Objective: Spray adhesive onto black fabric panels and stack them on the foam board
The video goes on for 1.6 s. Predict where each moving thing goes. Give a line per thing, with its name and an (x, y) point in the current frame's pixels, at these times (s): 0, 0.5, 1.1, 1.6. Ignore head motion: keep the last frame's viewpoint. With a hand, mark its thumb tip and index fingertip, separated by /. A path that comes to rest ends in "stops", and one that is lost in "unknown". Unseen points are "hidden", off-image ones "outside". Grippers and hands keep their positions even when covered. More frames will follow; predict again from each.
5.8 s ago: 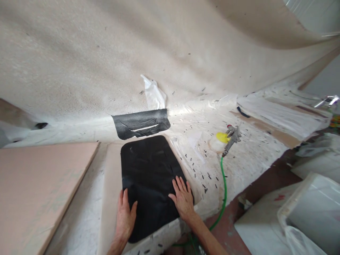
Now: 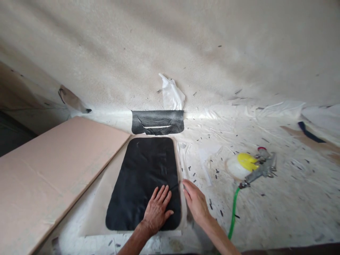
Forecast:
left hand: (171, 213)/(172, 192) (164, 203)/(165, 185) (167, 209)/(169, 187) (170, 210)/(171, 188)
right hand: (185, 189)/(182, 181) (175, 183)/(170, 175) (173, 182)/(169, 174) (158, 162)/(161, 151)

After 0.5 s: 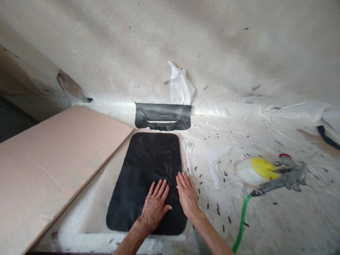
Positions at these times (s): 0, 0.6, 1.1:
left hand: (169, 206)/(170, 187) (172, 213)/(175, 190) (176, 214)/(177, 191)
right hand: (181, 186)/(176, 176) (179, 184)/(174, 175) (163, 161)/(167, 149)

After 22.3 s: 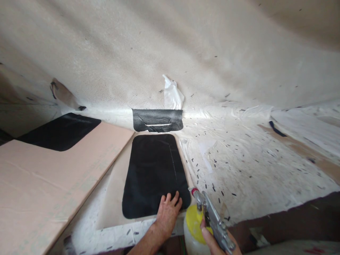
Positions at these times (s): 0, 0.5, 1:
left hand: (179, 210)/(183, 200) (182, 215)/(184, 200) (182, 216)/(184, 200)

